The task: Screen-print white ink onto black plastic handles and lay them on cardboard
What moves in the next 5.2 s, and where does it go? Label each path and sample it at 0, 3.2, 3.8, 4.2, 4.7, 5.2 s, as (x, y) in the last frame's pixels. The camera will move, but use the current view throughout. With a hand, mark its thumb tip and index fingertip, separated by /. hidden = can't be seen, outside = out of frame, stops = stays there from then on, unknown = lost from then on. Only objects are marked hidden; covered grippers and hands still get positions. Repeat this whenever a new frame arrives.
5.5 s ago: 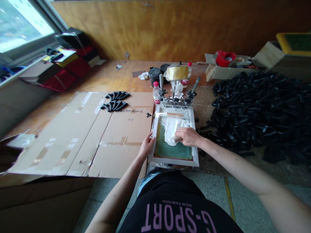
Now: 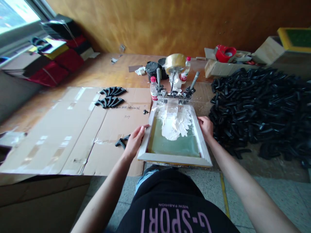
screen-printing frame with yellow edge: (173, 132) (175, 132) (172, 133) (173, 133) (188, 98) (178, 93)
ink-covered squeegee: (172, 107) (172, 107) (175, 138) (173, 134) (174, 87) (174, 87)
black plastic handle: hidden hidden hidden hidden (174, 132) (146, 143)
left hand: (145, 128)/(149, 126) (142, 124)/(149, 123) (151, 136)/(149, 131) (151, 135)/(149, 130) (133, 94)/(144, 96) (149, 141)/(153, 143)
right hand: (194, 120)/(190, 118) (195, 121)/(190, 118) (177, 138)/(175, 140) (171, 136)/(170, 135) (192, 112)/(194, 116) (171, 141)/(171, 143)

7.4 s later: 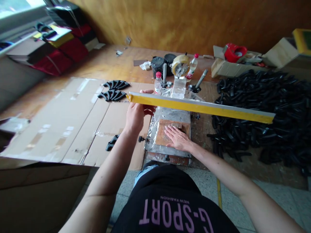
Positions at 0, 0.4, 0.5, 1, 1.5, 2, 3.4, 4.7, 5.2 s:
screen-printing frame with yellow edge: (190, 106) (179, 128) (176, 130) (174, 131) (174, 130) (196, 91) (188, 95) stops
ink-covered squeegee: (179, 89) (179, 89) (179, 89) (174, 131) (175, 127) hidden (180, 86) stops
black plastic handle: (131, 136) (131, 136) (131, 136) (131, 136) (131, 136) hidden (127, 134) (116, 110) (116, 110)
black plastic handle: (115, 140) (115, 140) (115, 140) (115, 140) (115, 140) hidden (112, 133) (111, 109) (111, 109)
black plastic handle: (110, 145) (110, 145) (110, 145) (110, 145) (110, 145) hidden (111, 134) (107, 108) (107, 108)
black plastic handle: hidden (112, 145) (112, 145) (112, 145) (112, 145) (112, 145) (108, 136) (102, 108) (102, 108)
black plastic handle: (176, 131) hidden hidden hidden hidden (177, 131) (105, 137) (96, 109) (96, 109)
left hand: (142, 92)/(152, 93) (145, 114)/(152, 117) (150, 126)/(152, 122) (153, 132)/(151, 126) (154, 132)/(151, 125) (138, 86)/(153, 90) (106, 136)/(105, 140) (114, 124)/(105, 115) unknown
right hand: (165, 147)/(163, 131) (205, 120)/(201, 117) (201, 112)/(201, 106) (178, 131)/(175, 133) (172, 131)/(171, 129) (190, 117)/(192, 119) (124, 147)/(124, 140) (129, 138)/(128, 135) (256, 151)/(255, 152)

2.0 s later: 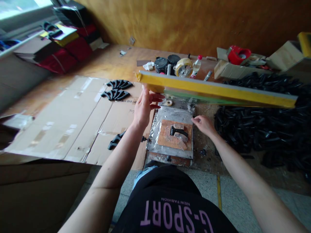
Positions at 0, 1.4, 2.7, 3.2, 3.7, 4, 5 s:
screen-printing frame with yellow edge: (202, 92) (194, 96) (194, 96) (194, 96) (194, 96) (194, 96) (181, 131)
black plastic handle: hidden (126, 132) (119, 109) stops
black plastic handle: hidden (122, 133) (114, 108) stops
black plastic handle: hidden (115, 133) (110, 107) stops
black plastic handle: (112, 145) (108, 134) (105, 107) stops
black plastic handle: (179, 131) (108, 136) (99, 107) stops
left hand: (143, 86)/(158, 90) (108, 135)/(108, 139) (117, 123)/(108, 114) unknown
right hand: (193, 118)/(195, 120) (126, 146)/(126, 139) (131, 137)/(130, 134) (259, 154)/(257, 155) (221, 134)/(222, 135) (219, 129)/(220, 121) unknown

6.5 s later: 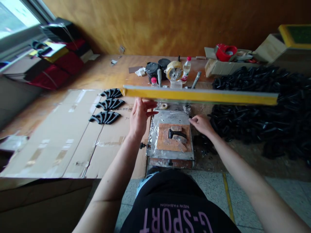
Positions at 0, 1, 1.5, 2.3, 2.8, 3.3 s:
screen-printing frame with yellow edge: (192, 96) (177, 93) (189, 91) (175, 134) (174, 134) (188, 112)
ink-covered squeegee: (176, 85) hidden hidden (172, 129) (173, 139) (172, 99)
black plastic handle: (177, 134) hidden hidden (132, 143) stops
black plastic handle: hidden (211, 124) (177, 135) hidden hidden (122, 145)
right hand: (191, 118)/(193, 120) (205, 127)/(203, 123) (178, 134)/(180, 133) (175, 130)/(174, 132) (174, 138)/(171, 137) (193, 114)/(194, 115)

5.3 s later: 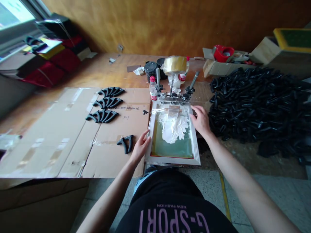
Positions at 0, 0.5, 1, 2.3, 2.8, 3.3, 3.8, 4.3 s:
screen-printing frame with yellow edge: (173, 134) (180, 119) (179, 127) (173, 134) (188, 99) (188, 91) (188, 91) (176, 130)
ink-covered squeegee: (173, 112) (173, 112) (173, 112) (172, 109) (175, 85) stops
black plastic handle: hidden (169, 136) hidden hidden (173, 131) (119, 143) (118, 147) (118, 147)
left hand: (151, 137)/(149, 131) (138, 110)/(146, 110) (140, 118)/(147, 118) (149, 133)/(148, 128) (143, 106)/(149, 105) (121, 144)/(126, 149) (128, 129)/(128, 137) (142, 123)/(149, 123)
right hand: (190, 115)/(189, 109) (175, 135)/(176, 127) (196, 125)/(195, 124) (173, 113)/(171, 103) (177, 133)/(180, 133) (194, 127)/(196, 130) (181, 131)/(177, 129) (196, 119)/(192, 114)

